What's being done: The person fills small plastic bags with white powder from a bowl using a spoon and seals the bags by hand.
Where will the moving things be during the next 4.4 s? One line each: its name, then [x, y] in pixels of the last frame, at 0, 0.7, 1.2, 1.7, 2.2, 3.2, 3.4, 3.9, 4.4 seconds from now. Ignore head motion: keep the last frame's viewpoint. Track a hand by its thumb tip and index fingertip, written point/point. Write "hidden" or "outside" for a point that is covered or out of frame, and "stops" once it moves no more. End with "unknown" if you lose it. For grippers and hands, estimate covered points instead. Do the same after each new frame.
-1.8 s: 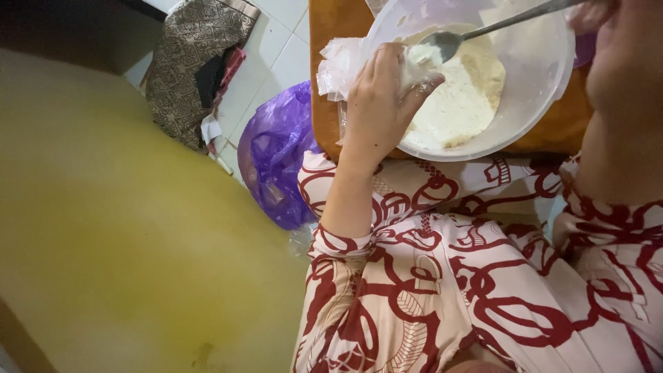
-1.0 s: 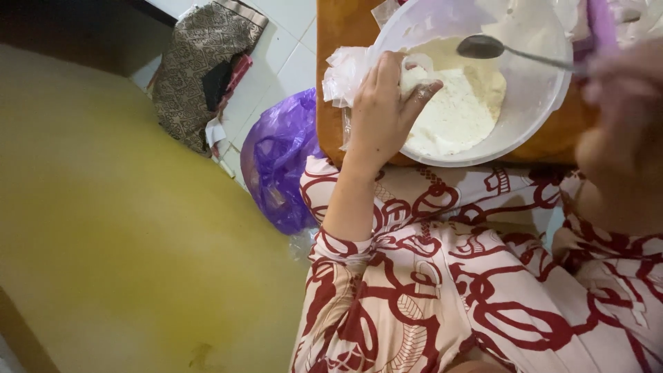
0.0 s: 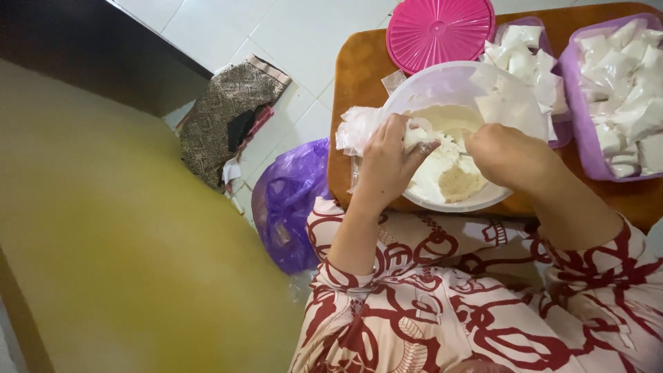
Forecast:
small zip bag of white powder: [420, 135] [430, 129] [440, 132] [451, 132] [449, 136] [444, 144] [448, 137] [452, 138] [448, 145]
left hand: [434, 145]/[413, 127] [439, 141]/[425, 119] [456, 145]/[438, 124] [439, 135]/[438, 126] [437, 136]/[436, 128] [426, 139]/[424, 128] [424, 131]/[418, 118] [438, 139]/[428, 121] [434, 138]/[429, 124]
right hand: [478, 147]/[484, 155] [449, 138]/[452, 120] [457, 138]/[459, 131] [467, 128]/[470, 128] [465, 129]/[468, 131] [464, 140]/[464, 138] [468, 133]/[472, 130] [475, 129]/[474, 132] [464, 132]/[469, 137]

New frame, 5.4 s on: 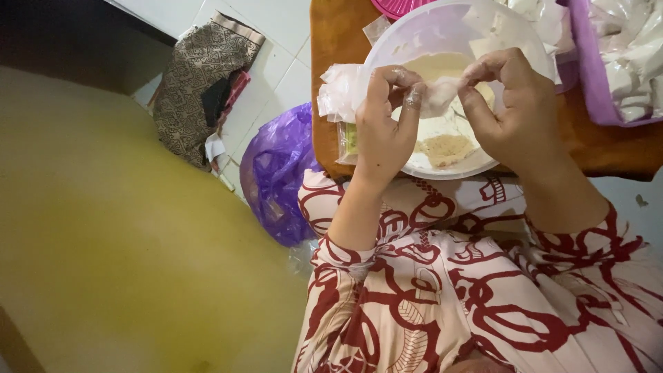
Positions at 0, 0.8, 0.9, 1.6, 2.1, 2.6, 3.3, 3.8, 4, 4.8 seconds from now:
left hand: [419, 94]/[411, 78] [424, 94]/[411, 89] [422, 96]/[411, 89] [448, 106]/[429, 85] [441, 111]/[427, 90] [437, 109]/[423, 89] [436, 112]/[406, 108] [424, 107]/[389, 114] [425, 108]/[389, 113] [441, 109]/[412, 98]
right hand: [468, 89]/[477, 73] [466, 91]/[473, 65] [464, 92]/[470, 66] [463, 93]/[475, 67] [458, 100]/[464, 73] [462, 102]/[467, 70] [458, 104]/[469, 83] [469, 99]/[488, 79] [476, 98]/[494, 76] [452, 97]/[455, 93]

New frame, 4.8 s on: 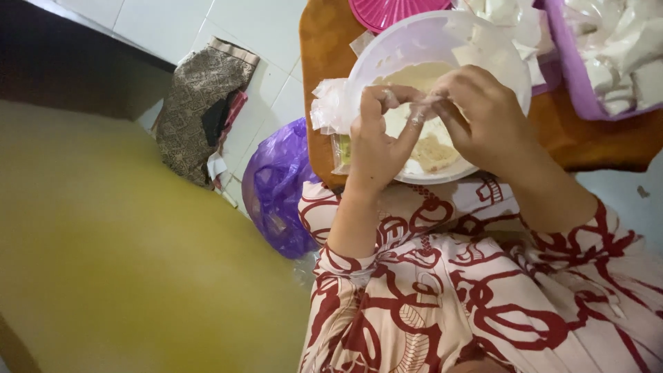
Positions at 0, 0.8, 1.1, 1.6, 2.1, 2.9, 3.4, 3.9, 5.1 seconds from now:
small zip bag of white powder: [428, 106] [537, 71] [513, 70] [508, 70] hidden hidden hidden hidden hidden
left hand: [423, 115]/[393, 107] [396, 101]/[373, 101] [393, 101]/[372, 104] [389, 103]/[370, 105] [392, 103]/[374, 105] [299, 108]/[291, 102] [315, 113]/[308, 104] [324, 110]/[314, 106] [300, 107]/[313, 102]
right hand: [433, 102]/[436, 99] [557, 54]/[557, 60] [520, 74]/[533, 46] [461, 108]/[483, 60] [503, 105]/[518, 61] [451, 82]/[449, 64] [443, 92]/[442, 76] stops

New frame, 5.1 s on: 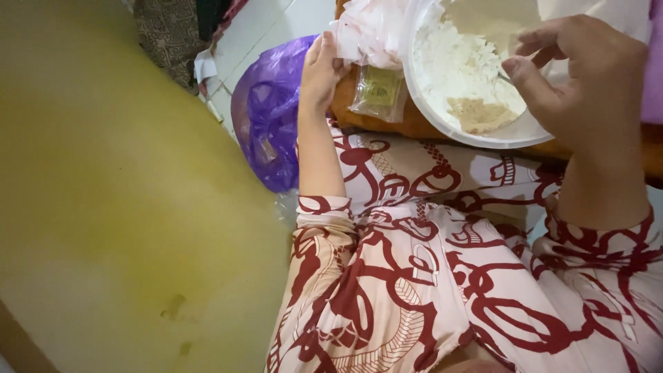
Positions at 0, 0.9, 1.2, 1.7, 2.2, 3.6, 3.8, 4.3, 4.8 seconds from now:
empty clear zip bag with red strip: [350, 44] [363, 79] [408, 69] [530, 28] [526, 41] [529, 33] [526, 31] [518, 47] [520, 51]
left hand: [328, 33]/[341, 32] [337, 56]/[351, 59] [386, 52]/[391, 61] [523, 75]/outside [522, 71]/[522, 19] [502, 31]/[501, 10] [506, 32]/[505, 1] [505, 35]/[503, 22] [506, 38]/[503, 23]
right hand: [512, 60]/[524, 40] [512, 53]/[526, 36] [514, 67]/[529, 28] [530, 45]/[554, 34] [537, 39]/[566, 38] [567, 28]/[590, 11] [559, 32]/[587, 18] [548, 37]/[581, 22] [548, 40]/[580, 27]

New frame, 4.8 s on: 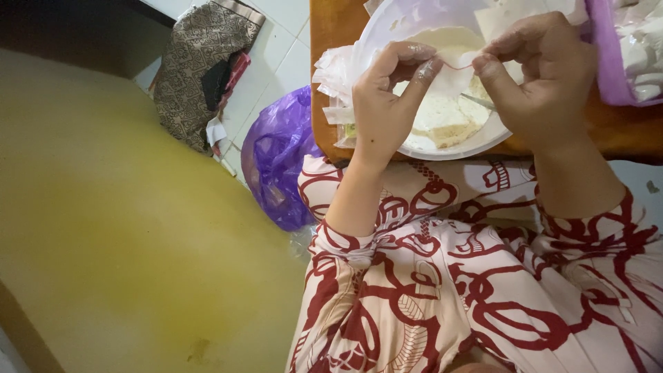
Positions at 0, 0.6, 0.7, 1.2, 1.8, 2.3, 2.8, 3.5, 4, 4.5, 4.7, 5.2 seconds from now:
empty clear zip bag with red strip: [456, 75] [451, 84] [451, 84] [452, 91] [451, 82] [458, 65] [452, 61] [452, 55] [454, 56] [460, 51] [466, 55] [452, 77]
left hand: [436, 68]/[430, 57] [439, 71]/[440, 60] [438, 73]/[441, 60] [439, 73]/[438, 64] [442, 77]/[437, 60] [462, 84]/[452, 66] [443, 87]/[427, 61] [442, 88]/[412, 63] [441, 91]/[413, 70] [446, 87]/[411, 66] [443, 87]/[410, 66] [437, 84]/[407, 59]
right hand: [484, 58]/[504, 45] [479, 69]/[482, 43] [472, 74]/[475, 43] [465, 77]/[474, 35] [466, 74]/[477, 50] [465, 78]/[492, 51] [460, 85]/[491, 62] [458, 83]/[491, 65] [457, 87]/[492, 69] [460, 82]/[496, 63] [460, 84]/[500, 63] [472, 76]/[507, 52]

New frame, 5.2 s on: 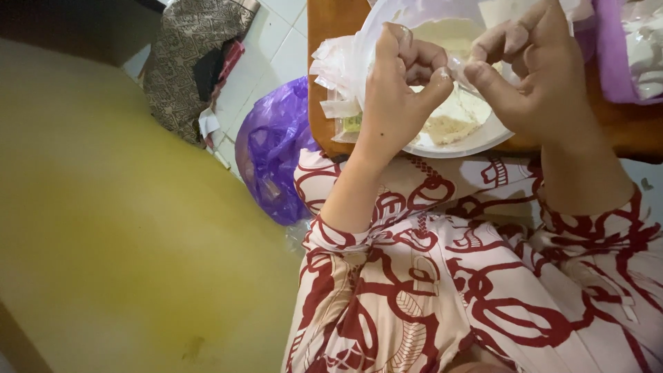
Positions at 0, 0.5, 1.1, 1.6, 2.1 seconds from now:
empty clear zip bag with red strip: [459, 70] [458, 59] [464, 57] [447, 53] [452, 65]
left hand: [443, 77]/[413, 51] [439, 73]/[407, 51] [452, 76]/[436, 23] [472, 79]/[440, 11] [462, 83]/[456, 43]
right hand: [479, 70]/[517, 46] [481, 58]/[461, 53] [527, 65]/[500, 51] [510, 60]/[479, 52] [475, 95]/[453, 84]

